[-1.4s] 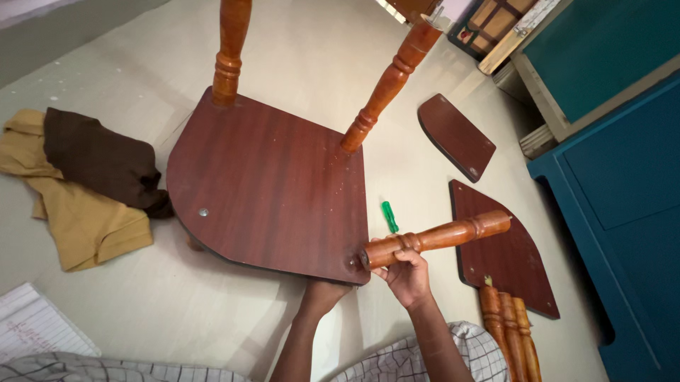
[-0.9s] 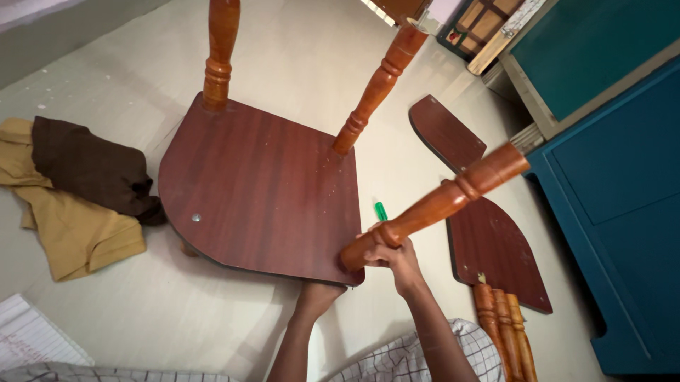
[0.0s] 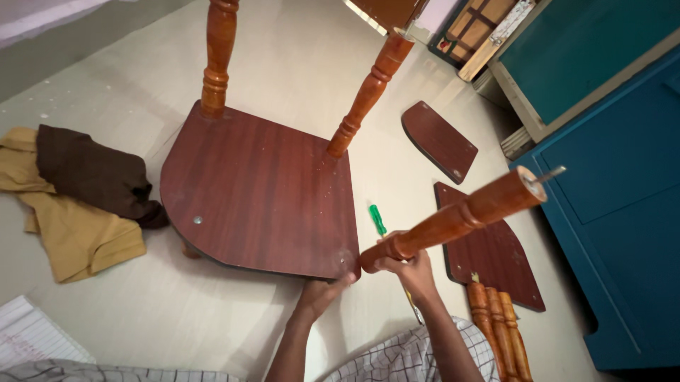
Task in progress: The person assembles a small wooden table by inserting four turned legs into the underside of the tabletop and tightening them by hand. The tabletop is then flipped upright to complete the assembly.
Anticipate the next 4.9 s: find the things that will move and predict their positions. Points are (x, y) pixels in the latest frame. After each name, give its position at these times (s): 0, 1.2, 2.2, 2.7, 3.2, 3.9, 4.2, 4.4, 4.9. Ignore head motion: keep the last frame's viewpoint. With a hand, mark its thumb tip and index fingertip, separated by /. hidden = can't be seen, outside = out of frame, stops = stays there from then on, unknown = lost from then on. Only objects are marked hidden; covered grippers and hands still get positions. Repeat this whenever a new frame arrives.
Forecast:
turned wooden table leg: (448, 224) (425, 212) (428, 212) (402, 216) (393, 209) (397, 210) (411, 214) stops
left hand: (348, 277)/(340, 258) (333, 262)/(333, 262) (341, 280)/(329, 268) (342, 281)/(334, 271) (338, 288)/(330, 270) (400, 242)/(390, 211) (393, 246)/(388, 210) (386, 249)/(377, 218) (379, 261)/(373, 240)
right hand: (379, 265)/(386, 239) (362, 257)/(365, 232) (365, 259)/(368, 232) (352, 267)/(353, 238) (345, 262)/(352, 243) (456, 224)/(451, 194) (486, 194)/(449, 161) (468, 189)/(451, 159) (475, 193)/(441, 154)

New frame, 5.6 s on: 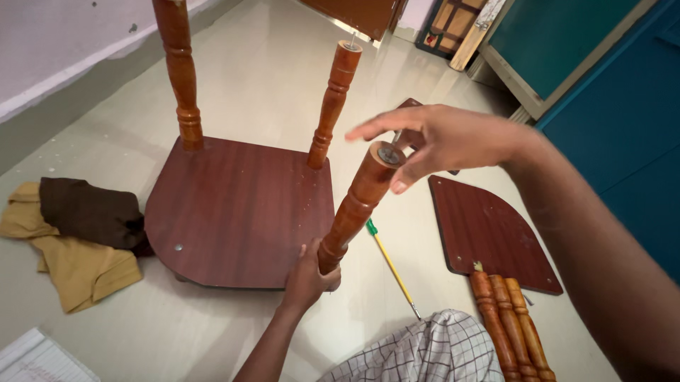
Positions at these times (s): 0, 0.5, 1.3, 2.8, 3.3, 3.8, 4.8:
left hand: (339, 268)/(328, 248) (340, 269)/(325, 248) (331, 271)/(322, 243) (322, 288)/(306, 276) (321, 288)/(310, 276) (323, 286)/(309, 274) (325, 291)/(314, 278)
right hand: (381, 190)/(354, 152) (363, 179)/(375, 157) (353, 232)/(349, 185) (335, 260)/(319, 221) (316, 255)/(327, 222) (353, 230)/(344, 195) (401, 171)/(368, 150)

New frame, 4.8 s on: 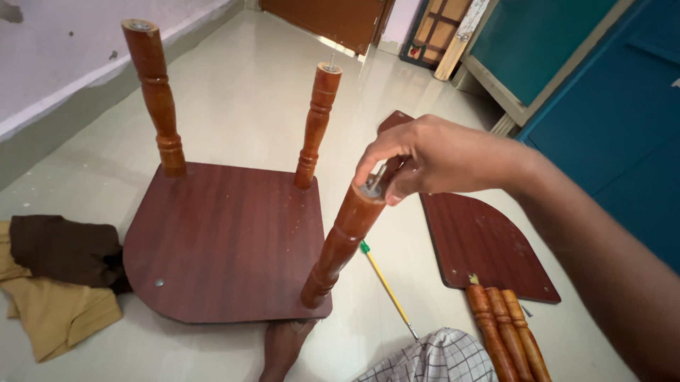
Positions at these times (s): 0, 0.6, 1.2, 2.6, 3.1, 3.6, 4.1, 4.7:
left hand: (317, 319)/(305, 304) (317, 317)/(304, 305) (319, 317)/(306, 303) (319, 305)/(314, 295) (316, 306)/(313, 298) (313, 319)/(312, 298) (310, 319)/(304, 296) (253, 295)/(299, 298)
right hand: (385, 201)/(350, 180) (349, 201)/(373, 176) (357, 206)/(358, 180) (299, 291)/(314, 270) (291, 295)/(314, 269) (292, 296)/(314, 270) (289, 303)/(307, 278) (294, 301)/(309, 276)

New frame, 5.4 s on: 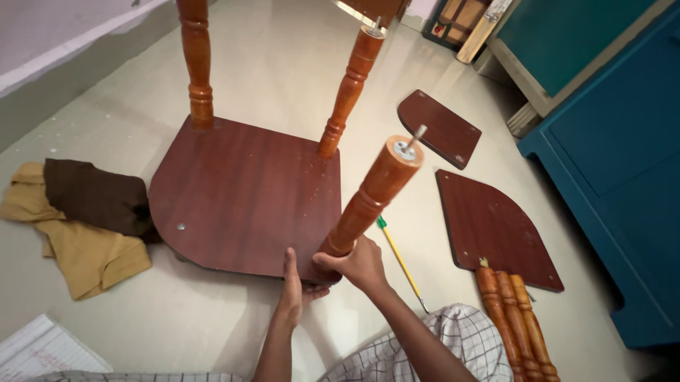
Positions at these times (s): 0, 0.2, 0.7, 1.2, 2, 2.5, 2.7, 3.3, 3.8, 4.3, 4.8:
turned wooden table leg: (364, 209) (366, 206) (370, 203) (369, 202) (376, 180) (377, 183) (376, 182) (401, 180) (448, 206) (434, 227) (433, 226)
left hand: (286, 252)/(306, 258) (287, 252)/(301, 257) (295, 251)/(309, 259) (298, 249)/(303, 255) (312, 244)/(329, 251) (308, 240)/(325, 249) (307, 241)/(323, 250) (308, 237)/(322, 247) (306, 241)/(318, 248) (309, 245)/(318, 247) (310, 245)/(323, 251)
right hand: (317, 260)/(337, 246) (323, 269)/(330, 224) (325, 246)/(339, 226) (350, 257)/(338, 210) (343, 241)/(355, 220) (361, 227)/(352, 196) (347, 220)/(361, 198) (367, 209)/(372, 199) (413, 222)/(414, 207) (451, 222)/(432, 213) (449, 217)/(430, 211)

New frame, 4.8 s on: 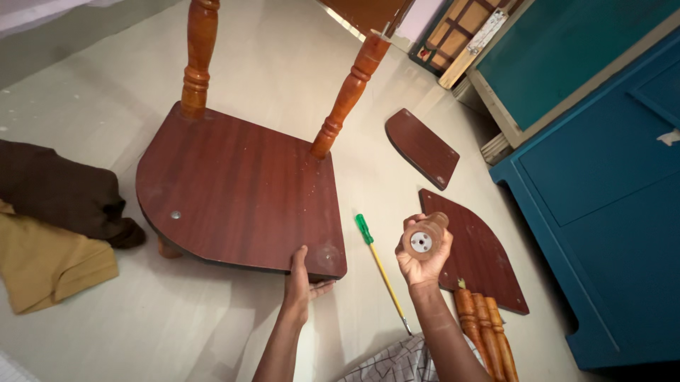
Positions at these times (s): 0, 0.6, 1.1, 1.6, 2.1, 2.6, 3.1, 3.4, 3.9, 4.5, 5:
turned wooden table leg: (427, 235) (416, 235) (416, 244) (418, 209) (425, 217) (450, 240) (448, 240) (427, 234) (404, 210) (376, 201) (377, 200)
left hand: (304, 246)/(313, 254) (305, 247)/(311, 253) (305, 249)/(313, 256) (304, 248)/(311, 257) (304, 247)/(311, 254) (304, 248)/(310, 257) (304, 249)/(311, 260) (303, 249)/(312, 259) (300, 250)/(308, 260) (298, 250)/(303, 260) (296, 250)/(299, 257)
right hand: (443, 226)/(426, 219) (409, 229)/(395, 228) (431, 238)/(412, 231) (384, 225)/(387, 213) (418, 215)/(410, 203) (470, 232)/(452, 219) (468, 231)/(451, 220) (423, 228)/(413, 223) (368, 230)/(371, 214) (337, 233)/(345, 222) (355, 241)/(349, 213)

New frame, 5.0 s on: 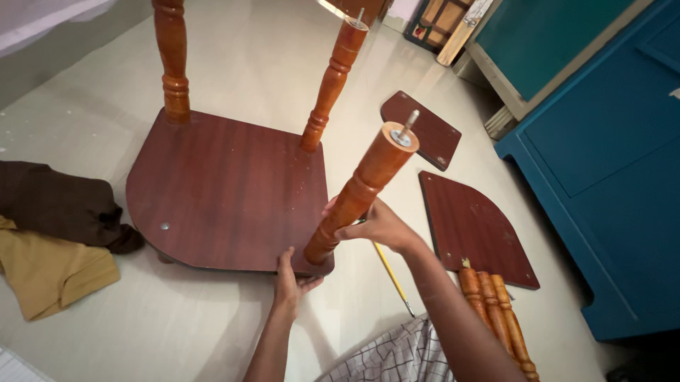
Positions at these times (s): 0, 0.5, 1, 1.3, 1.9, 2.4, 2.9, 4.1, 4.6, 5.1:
turned wooden table leg: (358, 194) (357, 195) (353, 193) (355, 194) (345, 193) (366, 204) (360, 206) (373, 212) (362, 207) (357, 193)
left hand: (289, 249)/(295, 254) (288, 248)/(297, 255) (287, 249)/(294, 254) (288, 248)/(296, 255) (287, 250)/(296, 255) (287, 255)/(291, 263) (290, 253)/(288, 261) (295, 261)/(295, 273) (291, 281)/(285, 287) (390, 198)/(342, 174)
right hand: (338, 238)/(331, 209) (320, 234)/(332, 210) (329, 229)/(342, 204) (327, 237)/(337, 195) (315, 233)/(331, 203) (413, 179)/(362, 141) (369, 152)/(383, 127) (420, 176)/(390, 138) (374, 159)/(413, 149) (327, 249)/(316, 249)

